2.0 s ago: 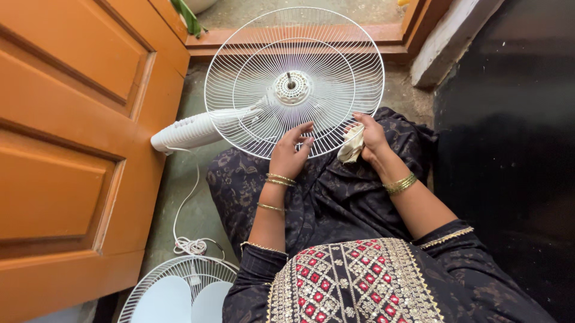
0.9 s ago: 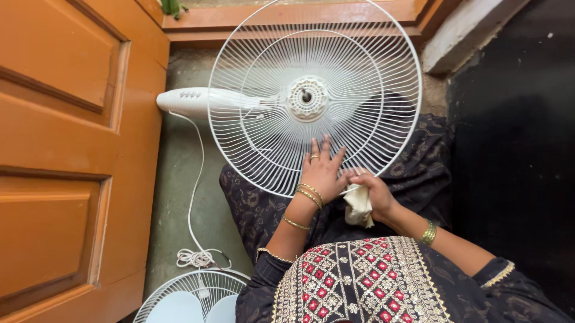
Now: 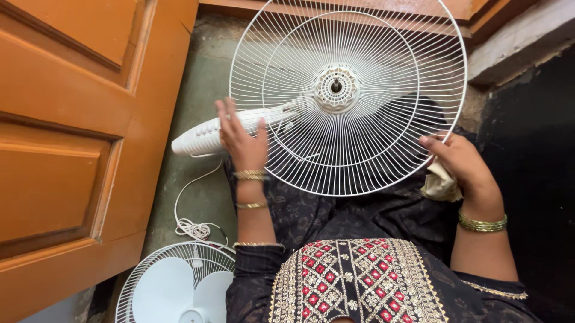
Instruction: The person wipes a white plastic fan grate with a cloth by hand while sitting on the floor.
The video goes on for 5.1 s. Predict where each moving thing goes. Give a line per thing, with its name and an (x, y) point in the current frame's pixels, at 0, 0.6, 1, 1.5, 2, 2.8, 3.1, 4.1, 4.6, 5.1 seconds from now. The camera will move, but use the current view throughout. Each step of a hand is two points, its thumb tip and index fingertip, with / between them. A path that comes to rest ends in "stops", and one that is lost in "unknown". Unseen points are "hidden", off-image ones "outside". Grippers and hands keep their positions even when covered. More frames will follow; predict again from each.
white fan with rear grate: (336, 88) (341, 84) (341, 80) (342, 93) (344, 95) (346, 102) (344, 99) (347, 95) stops
cream cleaning cloth: (440, 183) (455, 177) (366, 65) (336, 103) (332, 117) (374, 87) (356, 114) (336, 142) (334, 143) (339, 144)
left hand: (262, 123)/(231, 102) (254, 92)/(243, 84) (245, 92)/(243, 79) (243, 93)/(247, 87) (248, 97)/(246, 96) (246, 100)/(251, 94) (246, 102)/(248, 95) (404, 181)/(433, 179) (405, 176)/(427, 171) (342, 138)/(325, 109)
right hand: (425, 141)/(421, 147) (450, 121)/(439, 143) (387, 26)/(380, 29) (337, 90)/(340, 85) (335, 104)/(338, 98) (385, 77)/(392, 74) (373, 106)/(381, 104) (347, 119)/(347, 115) (348, 120)/(345, 116) (339, 133)/(341, 123)

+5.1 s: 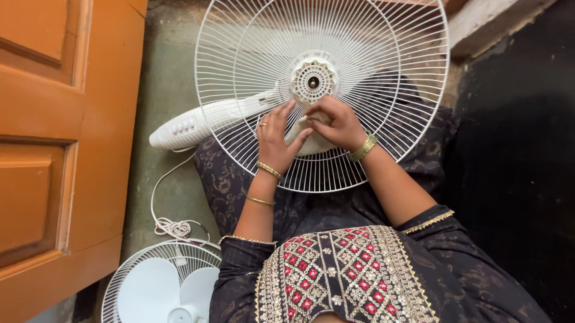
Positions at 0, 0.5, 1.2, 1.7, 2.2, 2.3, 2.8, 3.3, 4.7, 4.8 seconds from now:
cream cleaning cloth: (311, 136) (307, 128) (298, 143) (296, 144) (293, 133) (295, 131) (303, 131) (297, 150) (292, 144) (298, 138)
left hand: (313, 130)/(292, 101) (296, 132)/(299, 127) (297, 132)/(290, 127) (290, 127)/(300, 117) (295, 134)/(295, 120) (295, 133)/(297, 118) (300, 136)/(303, 122) (293, 153)/(293, 146) (287, 147)/(289, 141) (292, 141)/(294, 134)
right hand: (310, 125)/(310, 114) (306, 124)/(318, 90) (298, 140)/(292, 124) (300, 139)/(305, 141) (326, 100)/(335, 75) (324, 102)/(333, 77) (323, 105)/(332, 75) stops

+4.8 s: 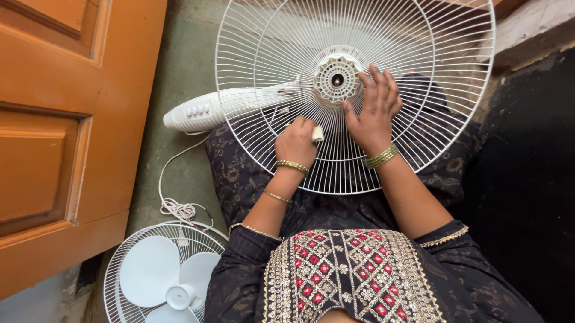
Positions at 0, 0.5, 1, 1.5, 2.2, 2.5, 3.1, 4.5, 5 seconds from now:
white fan with rear grate: (337, 80) (338, 82) (337, 81) (335, 82) (334, 80) (335, 81) (336, 80) (338, 74) (353, 53)
cream cleaning cloth: (316, 135) (333, 121) (312, 148) (293, 160) (280, 140) (311, 106) (277, 119) (240, 106) (261, 93)
left hand: (310, 137)/(313, 130) (324, 119)/(329, 107) (307, 152)/(307, 141) (286, 165)/(285, 157) (279, 145)/(283, 133) (307, 108)/(313, 96) (275, 122)/(272, 117) (236, 100)/(223, 83) (260, 98)/(234, 65)
right hand: (345, 105)/(362, 75) (345, 106)/(363, 76) (345, 106)/(361, 75) (341, 107)/(359, 76) (340, 108)/(358, 75) (340, 107)/(358, 74) (340, 107)/(360, 75) (337, 108)/(363, 69) (363, 91)/(377, 42)

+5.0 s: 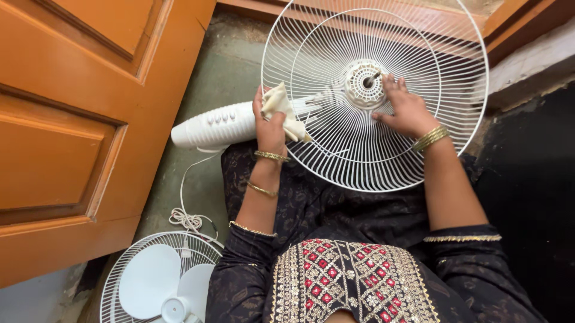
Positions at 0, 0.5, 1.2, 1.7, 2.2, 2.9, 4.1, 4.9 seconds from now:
white fan with rear grate: (366, 83) (368, 82) (368, 80) (377, 79) (367, 77) stops
cream cleaning cloth: (284, 111) (335, 163) (317, 172) (321, 54) (322, 70) (348, 67) (346, 84) (330, 92)
left hand: (282, 115)/(263, 86) (333, 166)/(293, 140) (315, 169)/(317, 154) (308, 32)/(316, 25) (300, 48)/(321, 48) (327, 64)/(324, 43) (328, 71)/(333, 76) (311, 68)/(320, 60)
right hand: (373, 117)/(385, 76) (382, 97)/(380, 69) (384, 80)/(380, 61) (397, 69)/(394, 60) (416, 49)/(410, 43) (358, 82)/(352, 74) (368, 84)/(364, 68) (337, 98)/(336, 94)

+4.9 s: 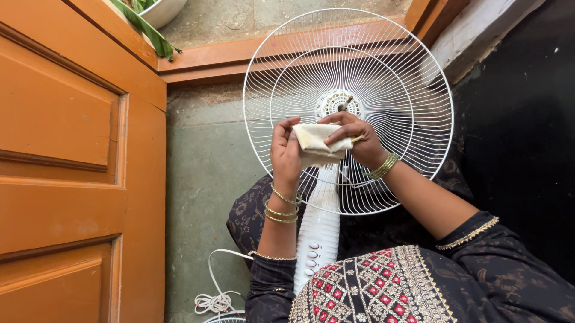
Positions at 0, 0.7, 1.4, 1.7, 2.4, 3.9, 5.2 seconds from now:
white fan with rear grate: (340, 110) (340, 110) (340, 110) (340, 110) (342, 120) (343, 116) (353, 113)
cream cleaning cloth: (321, 143) (324, 145) (331, 144) (351, 159) (367, 162) (360, 151) (333, 149)
left hand: (295, 129)/(298, 118) (316, 136)/(312, 121) (328, 143)/(320, 131) (352, 156)/(336, 142) (292, 178)/(279, 166) (261, 169)/(279, 127) (276, 171)/(300, 132)
right hand: (330, 145)/(329, 143) (341, 132)/(319, 116) (343, 159)/(333, 151) (347, 164)/(334, 149) (369, 174)/(369, 163) (357, 155)/(368, 144) (335, 156)/(329, 146)

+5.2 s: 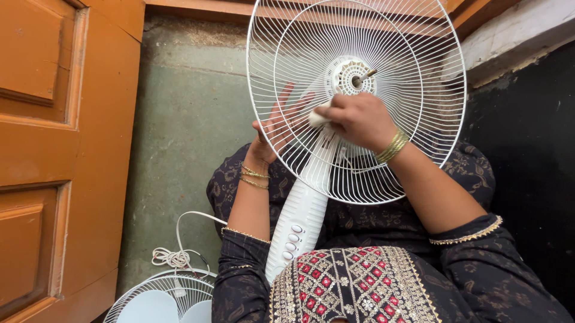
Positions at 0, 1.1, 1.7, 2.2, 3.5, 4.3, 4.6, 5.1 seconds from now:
cream cleaning cloth: (320, 118) (339, 115) (313, 145) (339, 119) (325, 150) (326, 138) (346, 114) (324, 140)
left hand: (252, 125)/(290, 88) (254, 124)/(293, 88) (251, 122)/(295, 87) (250, 125)/(295, 92) (252, 122)/(308, 114) (249, 120)/(306, 120) (275, 114)/(305, 120) (307, 133)/(307, 128)
right hand: (320, 125)/(317, 113) (338, 115)/(332, 109) (319, 149)/(309, 145) (343, 118)/(337, 115) (327, 156)/(316, 140) (323, 140)/(322, 134) (342, 119)/(341, 110) (324, 144)/(320, 136)

